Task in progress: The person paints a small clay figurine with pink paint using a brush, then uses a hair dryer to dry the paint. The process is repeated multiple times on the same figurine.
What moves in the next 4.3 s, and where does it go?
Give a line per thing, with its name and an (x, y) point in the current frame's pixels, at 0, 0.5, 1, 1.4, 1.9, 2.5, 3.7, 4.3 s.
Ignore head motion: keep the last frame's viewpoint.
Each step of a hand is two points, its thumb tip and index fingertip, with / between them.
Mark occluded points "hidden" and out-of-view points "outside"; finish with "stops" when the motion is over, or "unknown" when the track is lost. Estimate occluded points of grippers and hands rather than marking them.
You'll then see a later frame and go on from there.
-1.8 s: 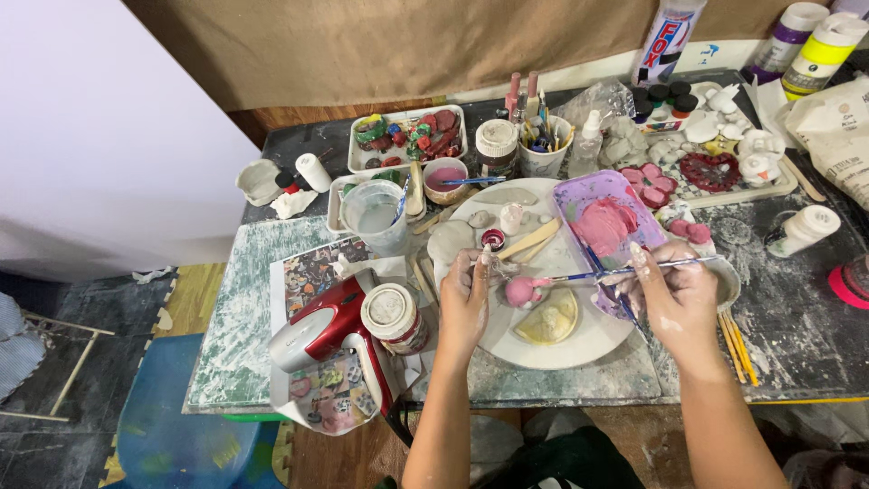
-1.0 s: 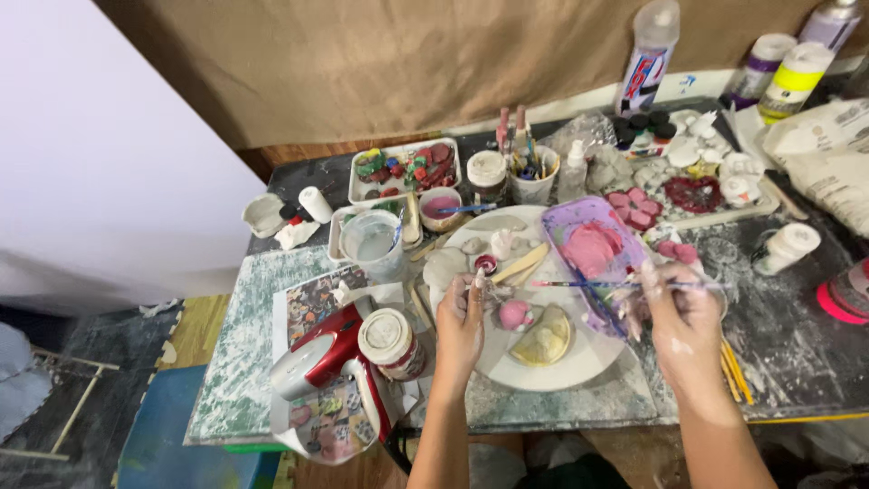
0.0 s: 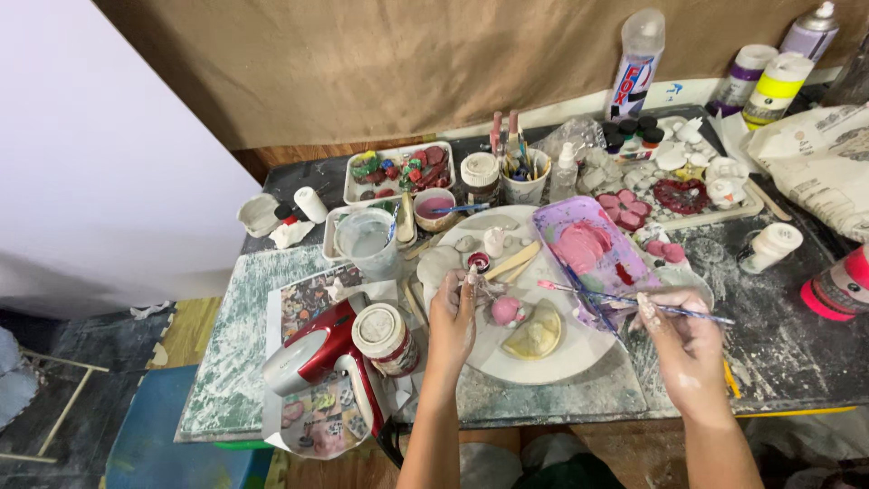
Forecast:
small pink clay figurine: (505, 311) (498, 300) (490, 297) (490, 307) (484, 315) (492, 302) (499, 307) (494, 302)
thin blue paintbrush: (635, 303) (610, 305) (614, 303) (609, 310) (599, 313) (622, 316) (602, 314) (601, 315)
left hand: (471, 277)/(474, 281) (466, 279)/(470, 269) (456, 285)/(448, 282) (459, 283)/(462, 284) (460, 285)/(465, 289) (487, 285)/(483, 277) (484, 282)/(484, 272) (467, 276)/(469, 273)
right hand: (644, 313)/(650, 304) (619, 315)/(626, 307) (622, 313)/(627, 305) (616, 318)/(623, 311) (606, 322)/(615, 313) (630, 324)/(642, 318) (608, 319)/(616, 312) (607, 321)/(615, 313)

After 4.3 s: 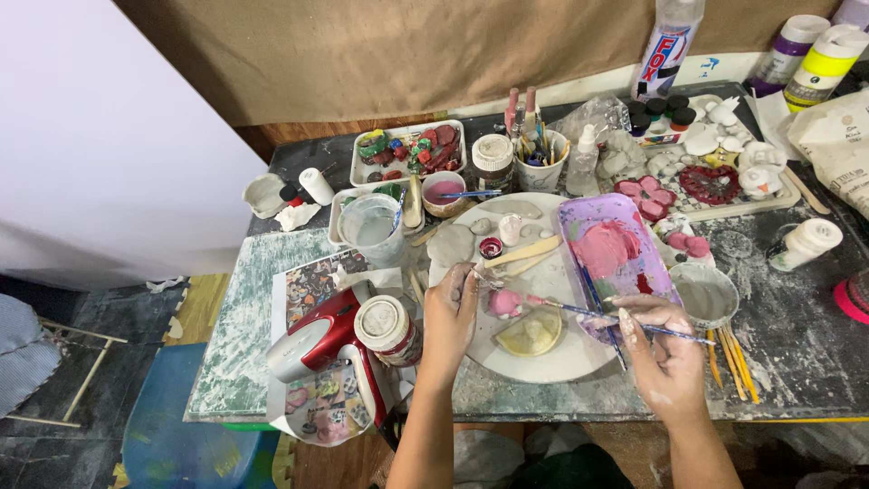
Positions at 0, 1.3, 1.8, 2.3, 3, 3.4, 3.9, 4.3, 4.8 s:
thin blue paintbrush: (619, 321) (580, 288) (576, 285) (572, 283) (591, 280) (621, 277) (610, 279) (620, 275) (627, 290)
right hand: (626, 328)/(635, 320) (578, 304)/(578, 282) (575, 300)/(578, 281) (564, 299)/(567, 278) (589, 289)/(594, 276) (626, 281)/(629, 275) (624, 286)/(627, 275) (627, 282)/(628, 271) (637, 300)/(640, 289)

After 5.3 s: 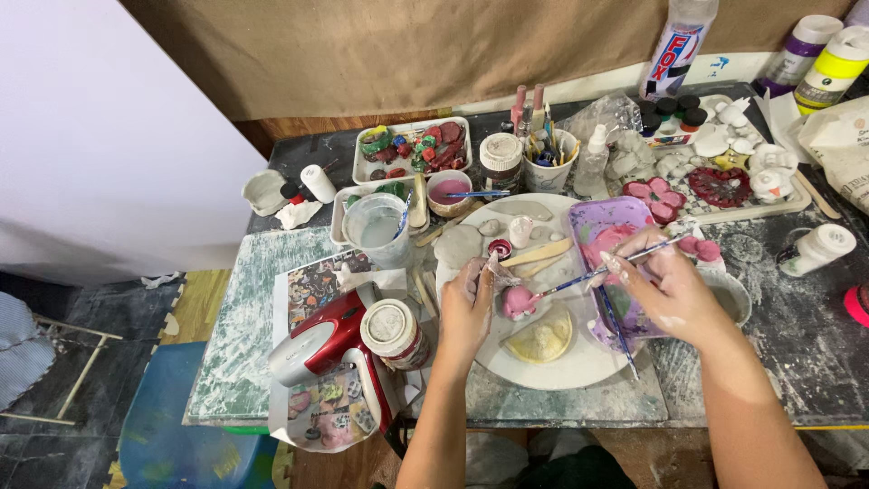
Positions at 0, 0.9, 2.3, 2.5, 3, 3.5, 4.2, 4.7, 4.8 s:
thin blue paintbrush: (611, 266) (616, 267) (619, 296) (620, 282) (631, 283) (638, 293) (606, 301) (599, 297) (608, 293)
right hand: (617, 271)/(622, 262) (622, 279)/(625, 268) (633, 298)/(636, 289) (628, 289)/(631, 278) (642, 289)/(647, 280) (643, 296)/(655, 292) (610, 300)/(618, 298) (601, 298)/(608, 293) (607, 295)/(613, 292)

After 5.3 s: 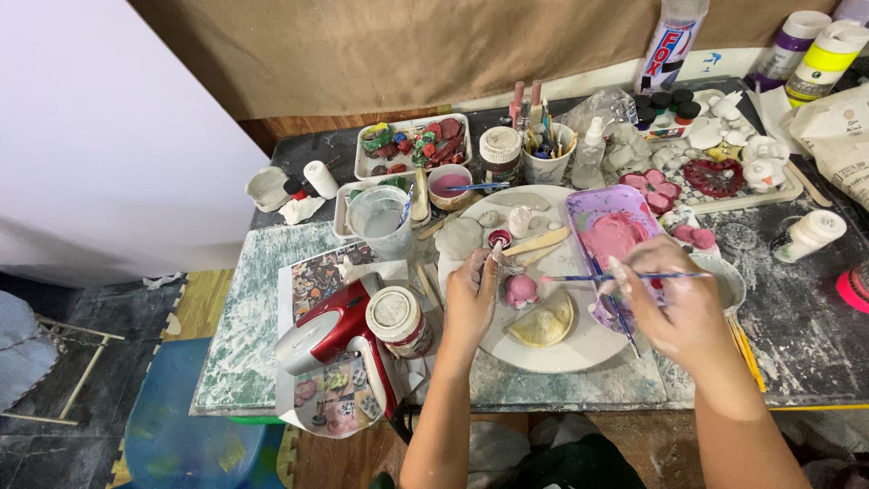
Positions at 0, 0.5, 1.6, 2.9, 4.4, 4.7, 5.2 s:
small pink clay figurine: (520, 289) (521, 291) (505, 291) (507, 292) (508, 300) stops
thin blue paintbrush: (625, 277) (618, 308) (681, 297) (671, 310) (724, 308) (679, 303) (649, 325)
left hand: (495, 258)/(498, 258) (496, 259)/(500, 261) (498, 264)/(486, 250) (500, 269)/(466, 268) (472, 276)/(474, 298) (465, 278)/(486, 295) (454, 288)/(482, 301)
right hand: (625, 275)/(629, 275) (616, 307)/(634, 301) (690, 291)/(710, 307) (678, 307)/(697, 311) (722, 307)/(737, 316) (672, 308)/(690, 309) (685, 364)/(730, 332)

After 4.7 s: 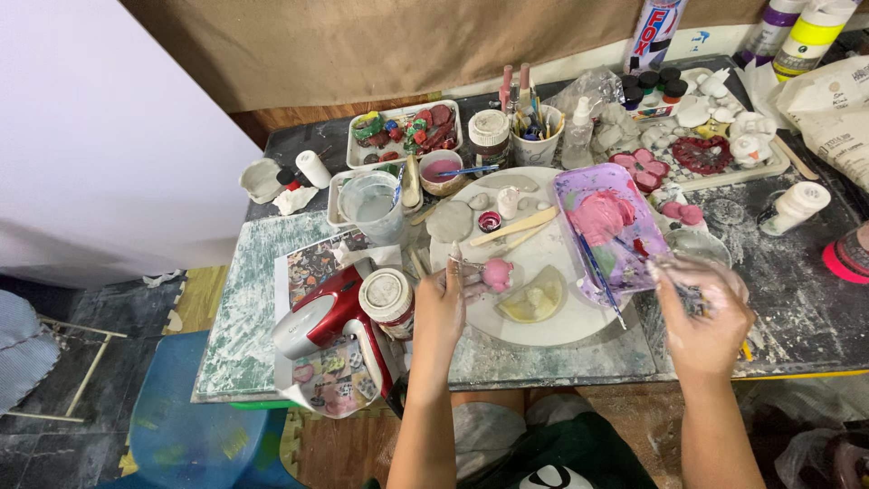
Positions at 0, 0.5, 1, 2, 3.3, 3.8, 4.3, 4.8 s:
small pink clay figurine: (496, 274) (492, 277) (392, 287) (207, 321) (535, 328) (515, 328) hidden hidden
thin blue paintbrush: (661, 270) (627, 312) stops
red and silver hair dryer: (333, 316) (333, 316) (333, 316) (343, 299) (787, 234) (628, 284) (605, 292) (616, 286)
left hand: (455, 257)/(477, 274) (444, 267)/(473, 279) (342, 271)/(363, 287) (120, 293)/(189, 308) (488, 302)/(514, 315) (470, 309)/(504, 318) (471, 322)/(496, 335) (471, 324)/(500, 334)
right hand: (655, 276)/(671, 275) (664, 326)/(704, 291) (435, 416)/(424, 383) (332, 418)/(341, 355) (748, 408)/(799, 363) (673, 434)/(724, 400) (649, 431)/(697, 392) (657, 422)/(711, 388)

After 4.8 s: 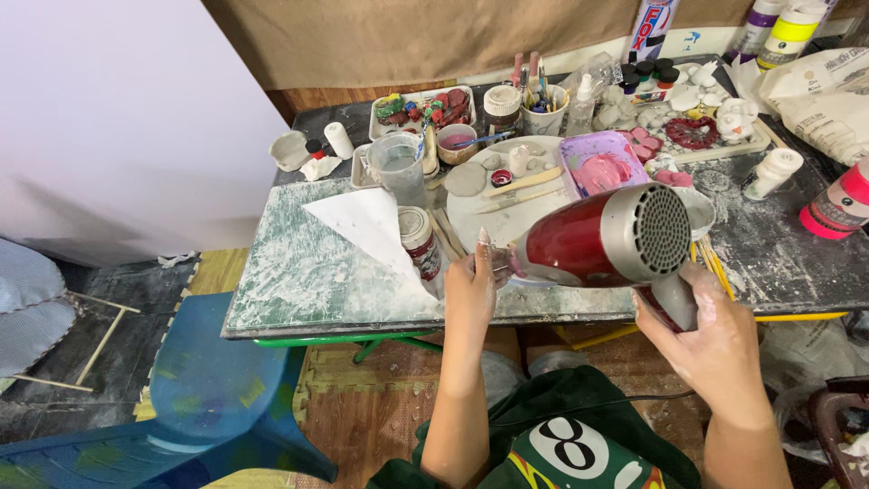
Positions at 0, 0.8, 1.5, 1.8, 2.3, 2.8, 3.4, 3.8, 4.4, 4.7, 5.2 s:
small pink clay figurine: hidden (511, 261) (512, 261) (502, 260) (511, 261) (520, 262) (538, 243) (535, 209) (512, 204) (502, 202) hidden
red and silver hair dryer: (607, 240) (632, 252) (628, 257) (598, 255) (574, 274) (663, 223) (709, 215) (707, 192) (612, 172) (595, 164) (559, 178)
left hand: (485, 235)/(507, 254) (474, 240)/(496, 259) (476, 240)/(498, 260) (476, 242)/(500, 260) (482, 243)/(485, 286) (480, 243)/(502, 263) (519, 217)/(516, 241) (534, 169)/(519, 191) (516, 168)/(500, 178) (505, 167)/(497, 164) (494, 166)/(495, 160)
right hand: (636, 300)/(677, 265) (657, 317)/(696, 279) (655, 313)/(686, 285) (636, 311)/(675, 273) (625, 323)/(654, 277) (674, 304)/(710, 277) (701, 291)/(750, 287) (692, 266)/(739, 262) (623, 241)/(662, 209) (606, 237)/(644, 199) (581, 241)/(615, 205)

